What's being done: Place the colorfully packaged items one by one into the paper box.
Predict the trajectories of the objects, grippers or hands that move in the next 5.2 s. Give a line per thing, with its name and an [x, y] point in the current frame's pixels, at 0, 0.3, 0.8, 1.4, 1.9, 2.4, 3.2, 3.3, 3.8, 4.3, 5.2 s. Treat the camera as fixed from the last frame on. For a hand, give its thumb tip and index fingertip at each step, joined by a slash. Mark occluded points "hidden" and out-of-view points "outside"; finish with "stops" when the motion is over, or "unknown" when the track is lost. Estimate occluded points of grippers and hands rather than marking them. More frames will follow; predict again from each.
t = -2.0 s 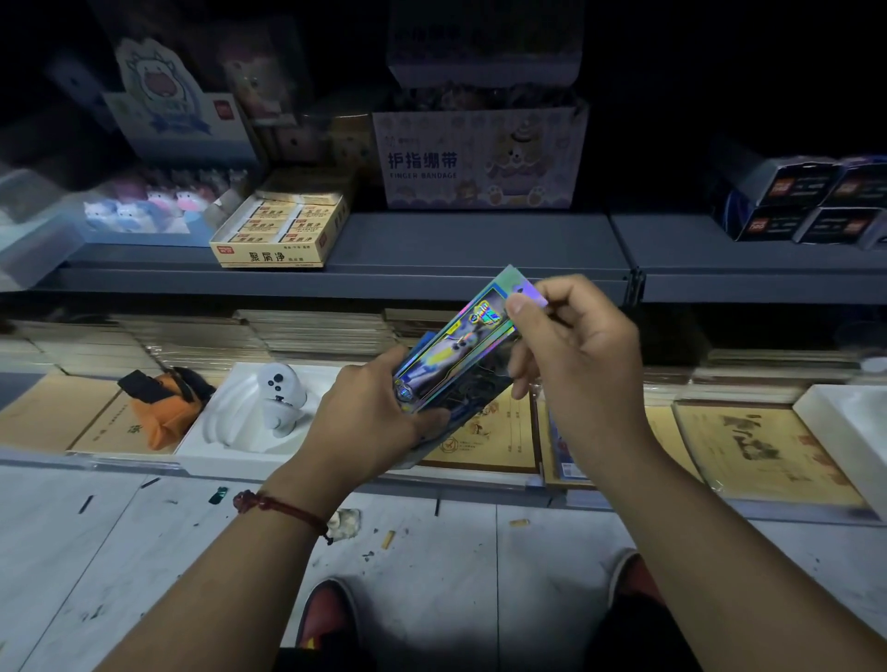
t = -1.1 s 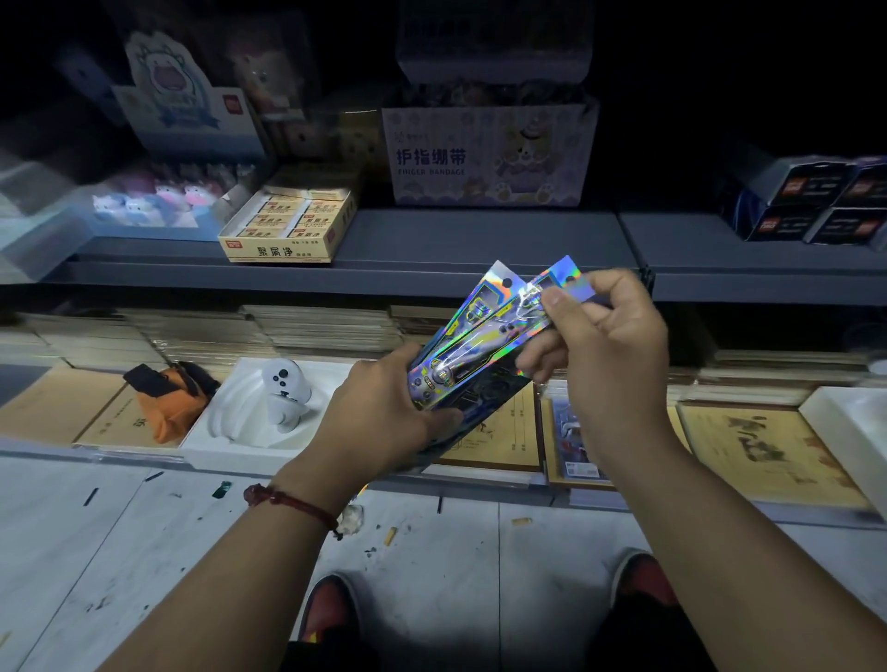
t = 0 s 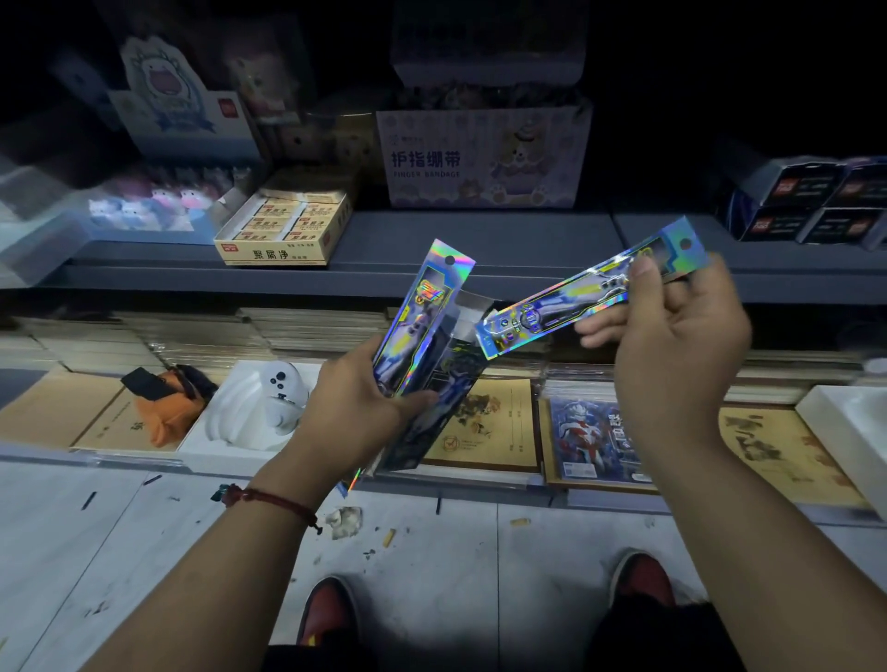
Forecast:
dark printed paper box: [441, 388] [452, 386] [451, 386] [456, 385] [460, 385] [485, 391] [466, 408] [470, 404] [447, 389] [466, 390] [490, 390]
bunch of blue holographic pen packets: [391, 381] [399, 379] [400, 381] [403, 383] [405, 383] [420, 386] [420, 390] [420, 390] [403, 368] [419, 370] [435, 377]
holographic pen packet: [589, 291] [595, 289] [592, 290] [534, 325] [508, 343] hidden hidden hidden hidden hidden hidden
holographic pen packet: [419, 321] [425, 326] [431, 329] [435, 328] [442, 328] [466, 346] [464, 346] [466, 349] [608, 289] [530, 328] hidden
holographic pen packet: hidden hidden hidden hidden hidden hidden hidden hidden [417, 375] [434, 375] [452, 391]
left hand: [434, 398]/[412, 375] [441, 402]/[419, 374] [441, 403]/[422, 362] [445, 402]/[424, 359] [448, 403]/[429, 359] [465, 412]/[443, 365] [459, 418]/[440, 373] [460, 417]/[439, 373] [437, 403]/[414, 369] [457, 406]/[434, 363] [470, 412]/[448, 363]
right hand: [652, 259]/[643, 270] [656, 265]/[648, 285] [647, 264]/[641, 288] [585, 289]/[581, 297] [500, 341]/[517, 361] [496, 352]/[543, 348] [462, 356]/[486, 375] [473, 341]/[481, 360] [636, 276]/[637, 290] [547, 315]/[551, 337] [504, 355]/[548, 341]

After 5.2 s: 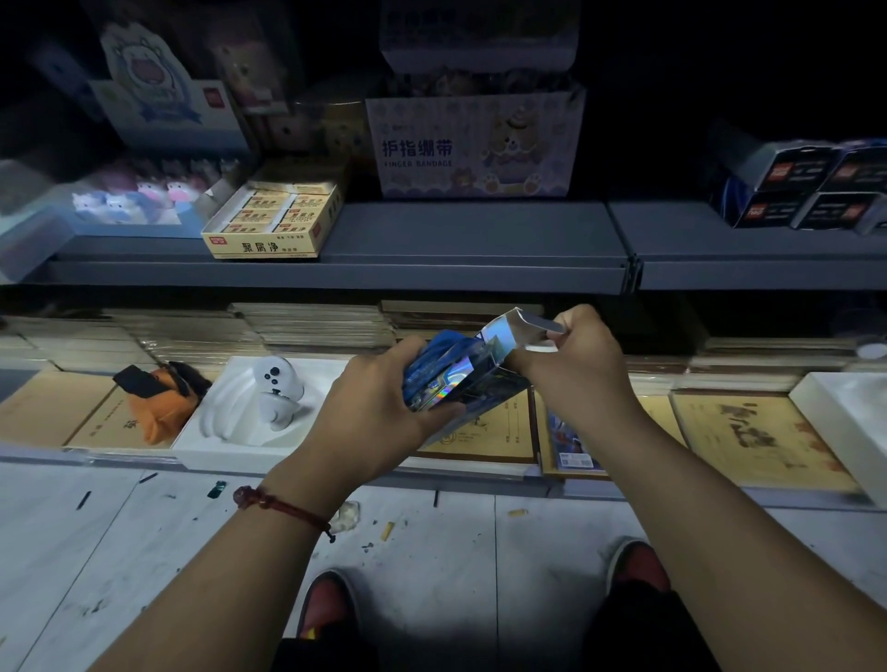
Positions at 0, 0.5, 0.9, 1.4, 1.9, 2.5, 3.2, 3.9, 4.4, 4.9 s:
dark printed paper box: [485, 381] [466, 381] [461, 401] [466, 392] [469, 390] [466, 385] [442, 377] [460, 378] [475, 375] [473, 377]
bunch of blue holographic pen packets: [430, 369] [418, 364] [423, 370] [420, 368] [425, 368] [418, 369] [397, 360] [414, 360] [423, 366] [423, 364]
holographic pen packet: [446, 382] [435, 370] [436, 382] [457, 356] [461, 355] [517, 321] [587, 282] [505, 338] hidden hidden
left hand: [465, 403]/[442, 355] [455, 401]/[427, 362] [457, 410]/[437, 370] [457, 408]/[431, 365] [458, 406]/[435, 363] [450, 407]/[426, 367] [434, 392]/[415, 364] [444, 398]/[427, 352] [451, 402]/[432, 357] [452, 402]/[434, 353]
right hand: [499, 345]/[543, 331] [499, 323]/[519, 327] [460, 360]/[455, 356] [518, 298]/[513, 306] [500, 303]/[517, 331] [556, 283]/[556, 292] [628, 260]/[644, 266] [505, 339]/[532, 336] [504, 341]/[522, 365] [498, 331]/[518, 356]

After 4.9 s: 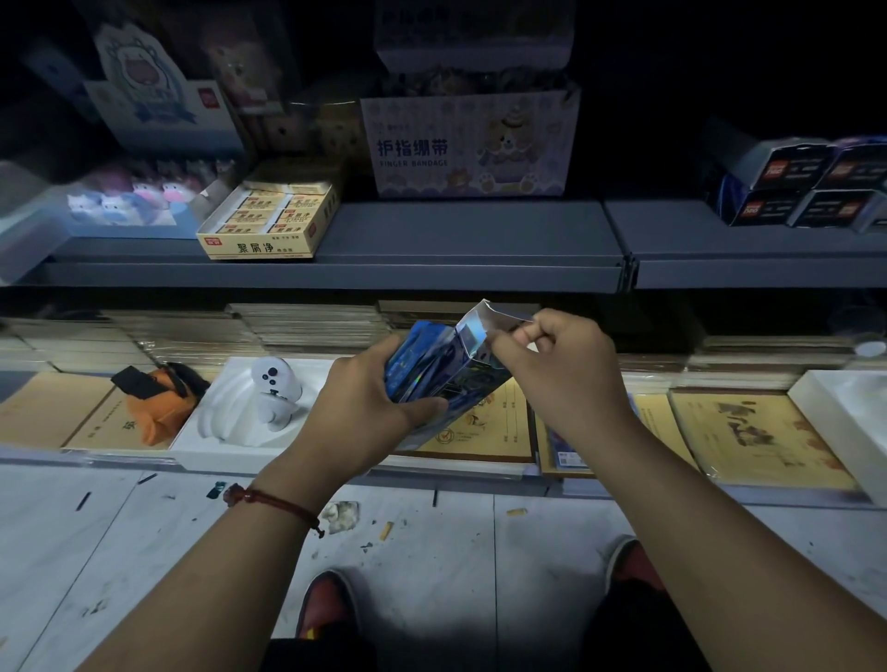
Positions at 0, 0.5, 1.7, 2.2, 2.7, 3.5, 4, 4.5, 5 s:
dark printed paper box: [468, 377] [471, 381] [479, 415] [470, 387] [468, 389] [417, 387] [430, 389] [445, 392] [451, 389]
bunch of blue holographic pen packets: [419, 364] [419, 369] [431, 392] [421, 379] [419, 379] [375, 364] [386, 370] [400, 372] [402, 372]
holographic pen packet: hidden hidden [444, 381] [458, 338] [484, 323] [557, 324] [556, 310] [493, 344] hidden
left hand: [448, 402]/[430, 353] [444, 403]/[429, 356] [456, 430]/[445, 385] [442, 413]/[429, 366] [442, 412]/[427, 365] [408, 398]/[388, 374] [417, 407]/[400, 367] [429, 413]/[412, 372] [433, 413]/[414, 369]
right hand: [493, 331]/[514, 356] [490, 362]/[522, 371] [459, 383]/[474, 380] [518, 293]/[519, 291] [510, 294]/[516, 279] [584, 308]/[593, 275] [583, 295]/[591, 262] [504, 326]/[519, 291] [475, 351]/[516, 337]

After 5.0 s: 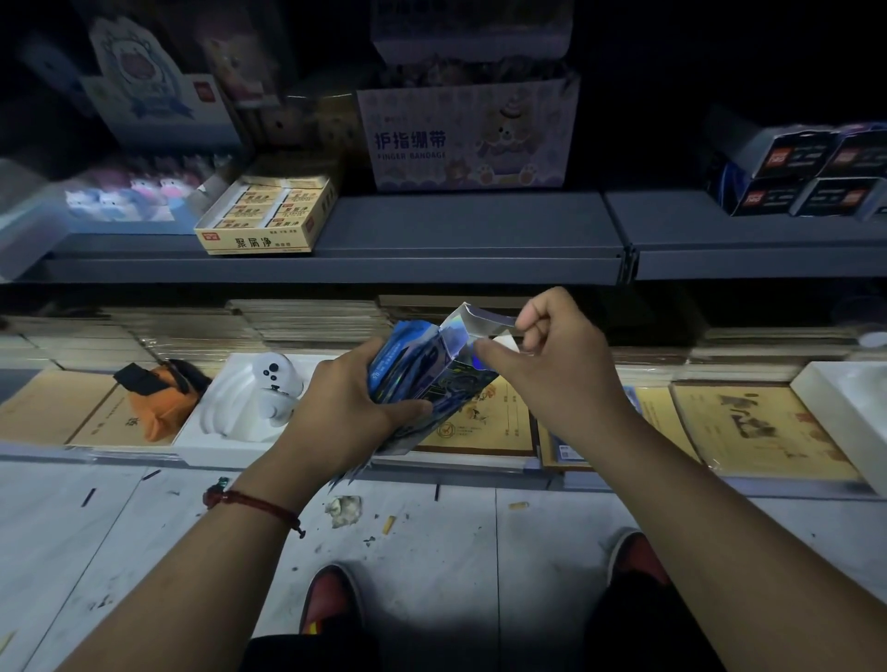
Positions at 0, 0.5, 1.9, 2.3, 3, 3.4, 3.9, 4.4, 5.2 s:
dark printed paper box: [450, 382] [472, 387] [445, 401] [459, 409] [465, 396] [467, 395] [440, 386] [452, 388] [449, 379]
bunch of blue holographic pen packets: [402, 366] [415, 374] [408, 370] [417, 384] [418, 385] [419, 385] [396, 371] [402, 371] [397, 364]
holographic pen packet: hidden hidden hidden [431, 369] [453, 337] [466, 321] [567, 314] [550, 321] [480, 348]
right hand: [474, 343]/[515, 329] [494, 387]/[502, 366] [457, 359]/[445, 345] [456, 346]/[448, 343] [500, 296]/[512, 282] [508, 290]/[495, 292] [603, 267]/[621, 248] [578, 293]/[596, 250] [496, 321]/[515, 291]

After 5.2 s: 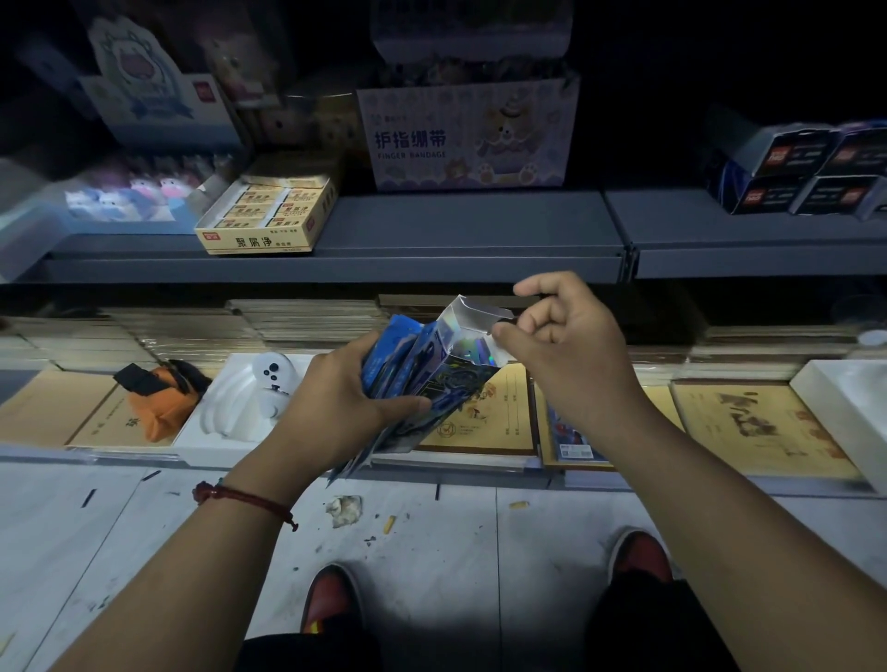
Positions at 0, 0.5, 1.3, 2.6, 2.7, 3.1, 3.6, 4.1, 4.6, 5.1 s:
dark printed paper box: [450, 378] [471, 389] [466, 376] [463, 400] [465, 397] [475, 386] [471, 398] [462, 388] [445, 375] [455, 384]
bunch of blue holographic pen packets: [398, 363] [418, 374] [408, 365] [420, 368] [422, 366] [419, 369] [425, 373] [411, 370] [395, 363] [406, 366]
holographic pen packet: hidden hidden hidden [444, 370] [446, 367] [456, 351] [458, 348] [516, 291] [565, 302] [536, 318]
left hand: [431, 403]/[412, 355] [445, 416]/[430, 361] [441, 404]/[426, 356] [458, 407]/[443, 357] [460, 404]/[444, 358] [455, 409]/[439, 362] [461, 412]/[447, 363] [445, 403]/[434, 358] [430, 395]/[410, 372] [443, 405]/[426, 369]
right hand: [497, 320]/[516, 290] [479, 383]/[489, 361] [486, 366]/[493, 350] [459, 340]/[468, 347] [464, 337]/[470, 340] [505, 298]/[506, 303] [488, 325]/[489, 307] [574, 258]/[580, 249] [606, 275]/[639, 237] [567, 302]/[579, 241]

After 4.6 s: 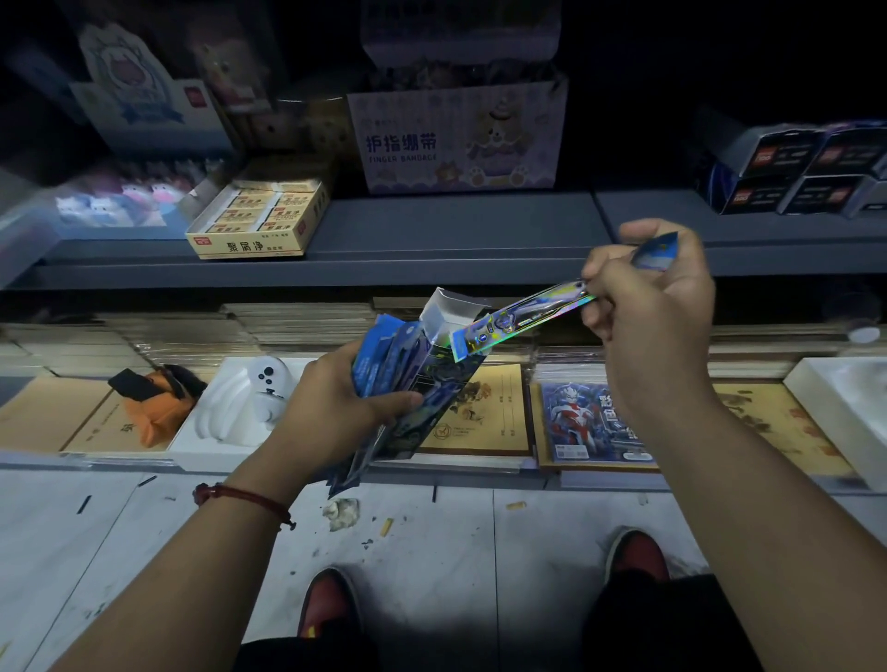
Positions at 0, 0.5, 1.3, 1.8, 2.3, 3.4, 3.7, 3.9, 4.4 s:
dark printed paper box: [437, 377] [447, 386] [445, 381] [449, 379] [464, 384] [471, 385] [463, 394] [458, 404] [463, 419]
bunch of blue holographic pen packets: [387, 366] [397, 368] [394, 366] [398, 365] [417, 370] [425, 372] [420, 374] [420, 385] [428, 396]
holographic pen packet: [554, 303] [525, 320] [491, 330] [472, 342] hidden hidden hidden hidden hidden
left hand: [422, 397]/[402, 375] [435, 407]/[417, 371] [430, 400]/[412, 368] [433, 399]/[415, 364] [443, 404]/[429, 360] [448, 405]/[432, 358] [444, 409]/[430, 365] [446, 414]/[430, 370] [453, 424]/[434, 389]
right hand: [595, 276]/[625, 238] [556, 303]/[566, 243] [504, 311]/[503, 296] [489, 337]/[481, 344] [487, 346]/[490, 337] [491, 357]/[496, 361] [473, 323]/[465, 327] [440, 352]/[431, 345] [450, 352]/[447, 363]

